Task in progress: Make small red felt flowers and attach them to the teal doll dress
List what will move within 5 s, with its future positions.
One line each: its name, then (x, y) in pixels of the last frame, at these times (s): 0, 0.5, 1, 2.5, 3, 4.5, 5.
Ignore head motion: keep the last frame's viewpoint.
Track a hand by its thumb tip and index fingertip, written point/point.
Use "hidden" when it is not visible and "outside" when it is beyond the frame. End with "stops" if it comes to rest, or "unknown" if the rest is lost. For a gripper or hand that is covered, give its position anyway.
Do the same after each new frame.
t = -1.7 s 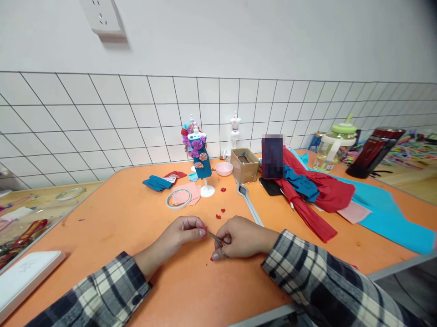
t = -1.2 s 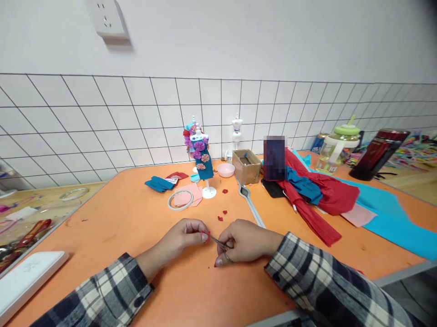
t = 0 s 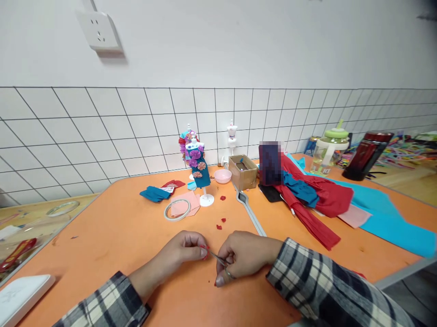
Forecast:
small metal scissors: (220, 260) (220, 261) (220, 259) (221, 243) (219, 249) hidden (226, 231)
small red felt flower: (207, 250) (207, 251) (206, 250) (206, 233) (206, 240) (206, 230) (205, 231)
left hand: (208, 256)/(203, 258) (208, 257)/(204, 259) (209, 254)/(204, 258) (207, 238)/(206, 241) (210, 244)/(207, 249) (210, 239)/(211, 231) (209, 237)/(210, 234)
right hand: (216, 292)/(221, 280) (217, 291)/(224, 280) (216, 290)/(222, 279) (218, 265)/(226, 258) (216, 271)/(222, 263) (209, 225)/(205, 222) (216, 215)/(217, 218)

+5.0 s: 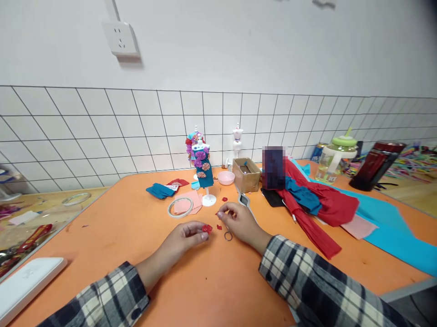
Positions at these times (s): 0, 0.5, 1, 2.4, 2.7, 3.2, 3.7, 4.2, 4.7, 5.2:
left hand: (210, 235)/(211, 232) (211, 236)/(208, 239) (211, 239)/(209, 241) (212, 240)/(210, 242) (212, 241)/(212, 242) (213, 238)/(210, 240) (216, 239)/(215, 240) (216, 240)/(215, 240) (212, 238)/(212, 237) (210, 234)/(213, 230)
right hand: (218, 215)/(219, 217) (228, 214)/(225, 213) (230, 217)/(228, 213) (233, 209)/(229, 210) (220, 231)/(214, 230) (216, 210)/(214, 212) (253, 172)/(248, 169) (251, 172)/(246, 168) (210, 225)/(208, 224) (213, 226)/(212, 225)

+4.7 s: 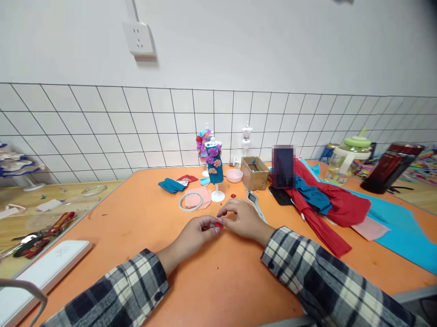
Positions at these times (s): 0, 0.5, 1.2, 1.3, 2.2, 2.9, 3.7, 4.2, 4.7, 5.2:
small red felt flower: (218, 225) (218, 221) (215, 215) (217, 218) (217, 218) (215, 219) (218, 222) (218, 223) (215, 220) (218, 225)
left hand: (222, 230)/(221, 230) (221, 226)/(222, 223) (216, 218)/(216, 220) (217, 220)/(217, 221) (217, 219)/(216, 224) (217, 220)/(216, 225) (217, 222)/(217, 227) (217, 224)/(217, 229) (217, 222)/(217, 224) (219, 226)/(218, 229)

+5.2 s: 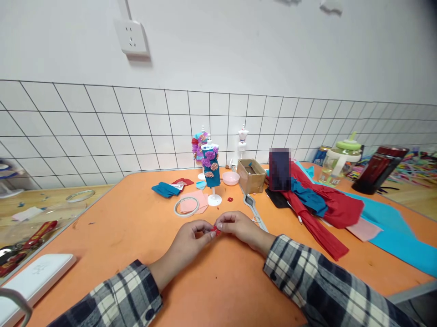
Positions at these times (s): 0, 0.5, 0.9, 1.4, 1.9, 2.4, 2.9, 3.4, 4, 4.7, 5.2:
small red felt flower: (216, 231) (215, 225) (215, 227) (213, 221) (212, 225) (212, 224) (215, 223) (232, 201) (228, 202) stops
left hand: (217, 232)/(216, 235) (215, 228)/(216, 229) (215, 230)/(215, 232) (217, 226)/(215, 218) (217, 227)/(214, 230) (215, 229)/(213, 233) (214, 228)/(213, 227) (178, 206)/(178, 206) (181, 209)/(181, 209) (182, 214)/(187, 212) (171, 207)/(173, 203)
right hand: (217, 226)/(216, 229) (219, 223)/(218, 225) (220, 226)/(216, 225) (219, 221)/(216, 223) (216, 226)/(215, 225) (216, 226)/(216, 227) (215, 222)/(219, 225) (237, 197)/(238, 201) (252, 193)/(248, 194) (244, 203)/(234, 203) (243, 204)/(235, 205)

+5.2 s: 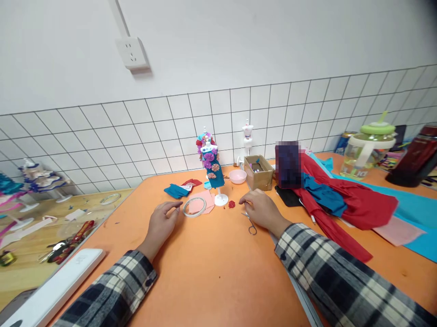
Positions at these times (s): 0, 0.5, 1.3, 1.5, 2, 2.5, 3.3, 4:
red felt square: (193, 183) (196, 180) (188, 193) (199, 218) (211, 222) (212, 224) (214, 226) (183, 205)
left hand: (179, 208)/(182, 205) (196, 183)/(195, 178) (181, 190)/(184, 189) (194, 206)/(198, 206) (210, 220)/(210, 211) (209, 226)/(209, 217) (213, 221)/(218, 211) (193, 210)/(191, 204)
right hand: (248, 203)/(241, 205) (242, 209)/(233, 210) (238, 207)/(231, 203) (219, 210)/(219, 199) (218, 219)/(216, 212) (220, 217)/(219, 209) (223, 212)/(224, 214) (254, 222)/(255, 218)

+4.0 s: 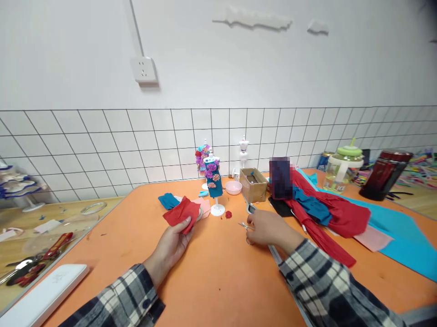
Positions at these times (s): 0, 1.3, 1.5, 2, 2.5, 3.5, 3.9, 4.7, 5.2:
small metal scissors: (247, 227) (248, 223) (244, 228) (243, 228) (220, 237) (219, 244) (216, 248) stops
red felt square: (182, 213) (191, 215) (190, 215) (189, 215) (194, 214) (206, 222) (204, 217) (206, 222) (205, 223)
left hand: (192, 218)/(190, 212) (196, 221)/(195, 216) (196, 221)/(193, 217) (190, 218)/(191, 217) (201, 223)/(198, 218) (210, 229)/(208, 225) (211, 229)/(206, 223) (213, 233)/(208, 221) (213, 234)/(208, 219)
right hand: (252, 231)/(252, 227) (260, 228)/(256, 230) (259, 227)/(253, 229) (257, 230)/(251, 230) (221, 250)/(223, 249) (214, 255)/(221, 259) (213, 259)/(217, 263) stops

